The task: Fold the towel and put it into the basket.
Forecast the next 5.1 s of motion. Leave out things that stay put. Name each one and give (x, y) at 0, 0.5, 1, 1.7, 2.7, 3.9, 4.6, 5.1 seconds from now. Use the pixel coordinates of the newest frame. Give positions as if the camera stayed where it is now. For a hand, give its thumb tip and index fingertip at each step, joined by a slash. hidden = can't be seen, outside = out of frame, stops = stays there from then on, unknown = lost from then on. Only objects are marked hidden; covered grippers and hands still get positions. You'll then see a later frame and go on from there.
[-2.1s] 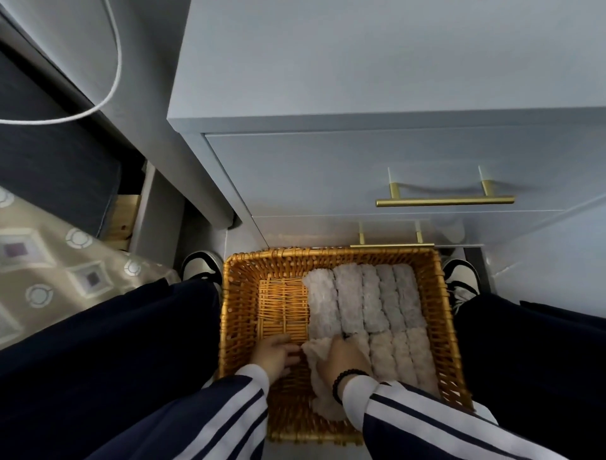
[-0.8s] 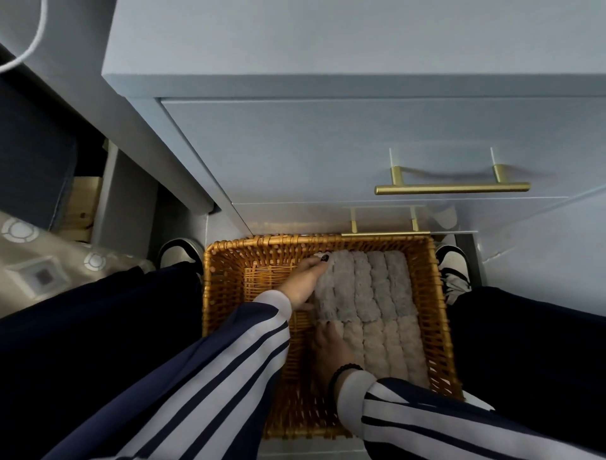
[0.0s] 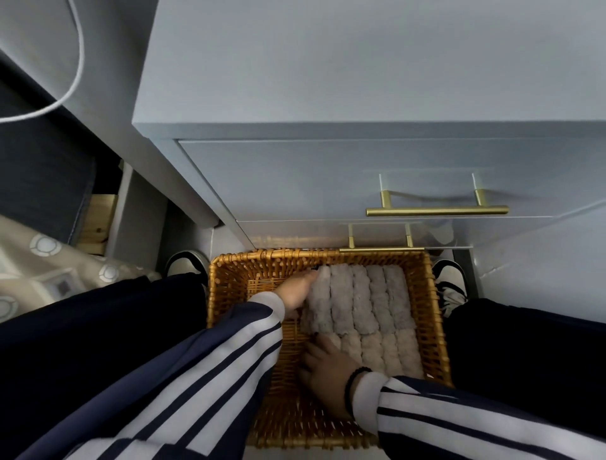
folded beige towel: (329, 365) (333, 393) (333, 393) hidden hidden hidden hidden hidden
left hand: (317, 268)/(316, 276) (309, 269)/(310, 277) (320, 236)/(332, 250) outside outside outside unknown
right hand: (318, 388)/(301, 363) (344, 344)/(334, 320) (382, 304)/(372, 292) outside outside outside outside outside

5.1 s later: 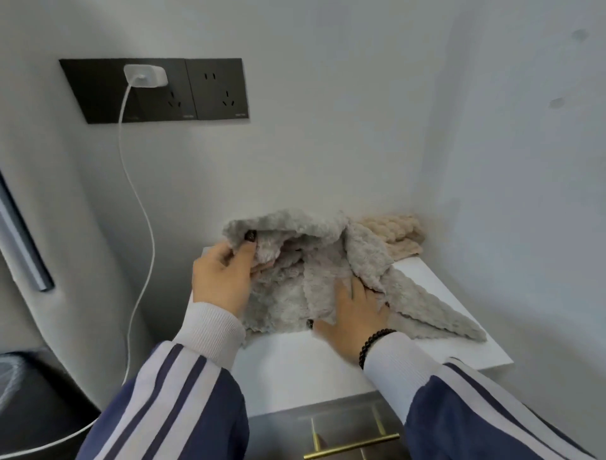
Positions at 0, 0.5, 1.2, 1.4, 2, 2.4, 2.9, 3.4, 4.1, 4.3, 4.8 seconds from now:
light gray textured towel: (284, 230) (245, 251) (296, 275) (335, 283) (395, 334) (347, 356) (305, 260) (342, 378) (316, 379) (310, 377) (302, 364)
gray scalloped towel: (369, 280) (348, 240) (346, 253) stops
left hand: (251, 240)/(261, 243) (208, 231)/(215, 231) (286, 320)/(289, 316) (291, 325)/(293, 326) (312, 385)/(283, 363) (242, 360)/(227, 365) (184, 248)/(180, 238) (259, 380)/(269, 373) (297, 370)/(274, 312) (289, 337)/(265, 306) (274, 316)/(261, 302)
right hand: (311, 315)/(340, 270) (315, 275)/(328, 246) (345, 263)/(319, 253) (387, 240)/(370, 238) (446, 233)/(444, 237) (396, 281)/(418, 294) (416, 212)/(427, 216) (414, 378)/(435, 408) (322, 368)/(320, 324) (312, 332)/(320, 297) (292, 308)/(300, 279)

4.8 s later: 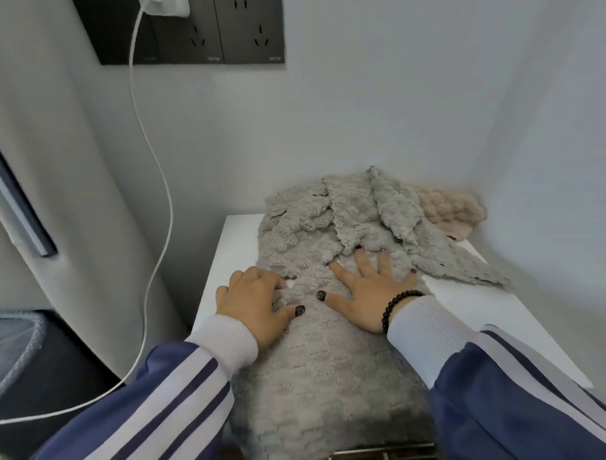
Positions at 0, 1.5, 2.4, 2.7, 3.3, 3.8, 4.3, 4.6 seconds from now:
light gray textured towel: (327, 351) (327, 327) (321, 351) (322, 357) (320, 347) (316, 346) (324, 347) (335, 329)
left hand: (300, 300)/(286, 281) (240, 265)/(249, 254) (206, 376)/(221, 386) (173, 363)/(213, 389) (292, 319)/(293, 274) (294, 344)/(266, 284) (258, 321)/(236, 307) (263, 312)/(246, 285)
right hand: (320, 292)/(330, 259) (418, 266)/(416, 274) (431, 384)/(414, 381) (436, 392)/(440, 412) (337, 324)/(315, 284) (342, 326)/(359, 286) (389, 329)/(405, 304) (418, 313)/(424, 279)

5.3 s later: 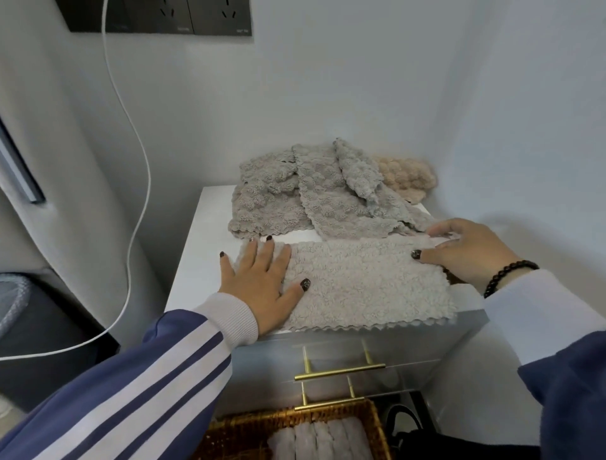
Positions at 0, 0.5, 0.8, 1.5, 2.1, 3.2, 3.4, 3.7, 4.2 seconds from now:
light gray textured towel: (346, 283) (323, 281) (319, 281) (313, 301) (285, 302) (283, 294) (283, 294) (294, 293) (289, 294)
left hand: (303, 277)/(286, 241) (444, 354)/(381, 249) (381, 295)/(392, 241) (274, 292)/(288, 283) (230, 267)/(231, 276) (279, 296)/(260, 251) (283, 297)/(262, 254) (294, 372)/(285, 298) (264, 322)/(279, 311)
right hand: (412, 254)/(423, 236) (420, 239)/(400, 230) (406, 236)/(391, 225) (332, 266)/(327, 264) (295, 246)/(317, 262) (300, 273)/(283, 247) (300, 275)/(294, 240) (302, 269)/(317, 237) (319, 281)/(316, 250)

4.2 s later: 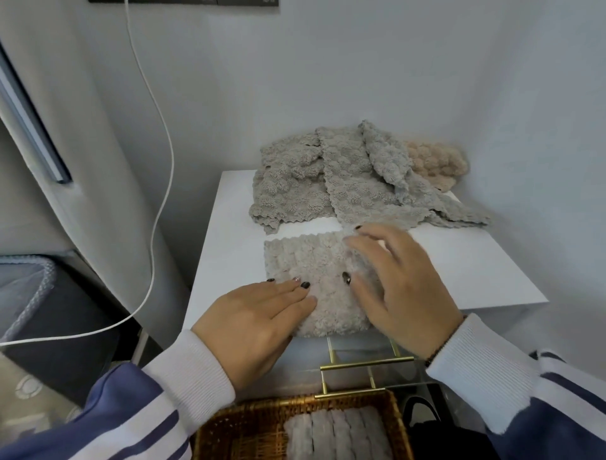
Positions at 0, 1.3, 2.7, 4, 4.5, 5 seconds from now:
light gray textured towel: (320, 283) (327, 261) (325, 263) (333, 441) outside outside
left hand: (296, 311)/(308, 301) (284, 240)/(272, 266) (308, 280)/(309, 241) (286, 372)/(273, 375) (261, 457)/(253, 456) outside
right hand: (352, 270)/(348, 237) (351, 239)/(380, 261) (339, 279)/(329, 242) outside/(332, 412) outside outside

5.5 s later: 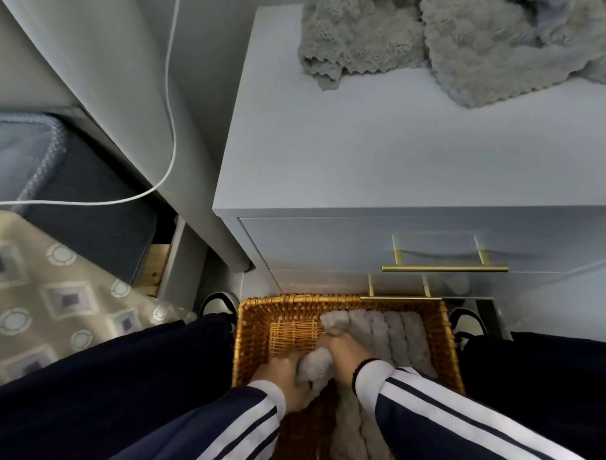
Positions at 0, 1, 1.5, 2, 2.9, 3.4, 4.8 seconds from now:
light gray textured towel: (315, 368) (311, 339) (321, 339) (317, 347) (324, 372) (324, 372) hidden
gray scalloped towel: (502, 46) (502, 46) (502, 46) (502, 46) (502, 46) (502, 46) outside
left hand: (311, 382)/(308, 359) (322, 369)/(303, 323) (333, 373)/(318, 320) (325, 356)/(312, 323) (338, 310)/(346, 294) (384, 198)/(425, 166) outside
right hand: (331, 357)/(318, 343) (313, 336)/(314, 316) (349, 323)/(341, 319) (369, 332)/(366, 327) (404, 302)/(401, 314) (481, 171)/(463, 171) outside

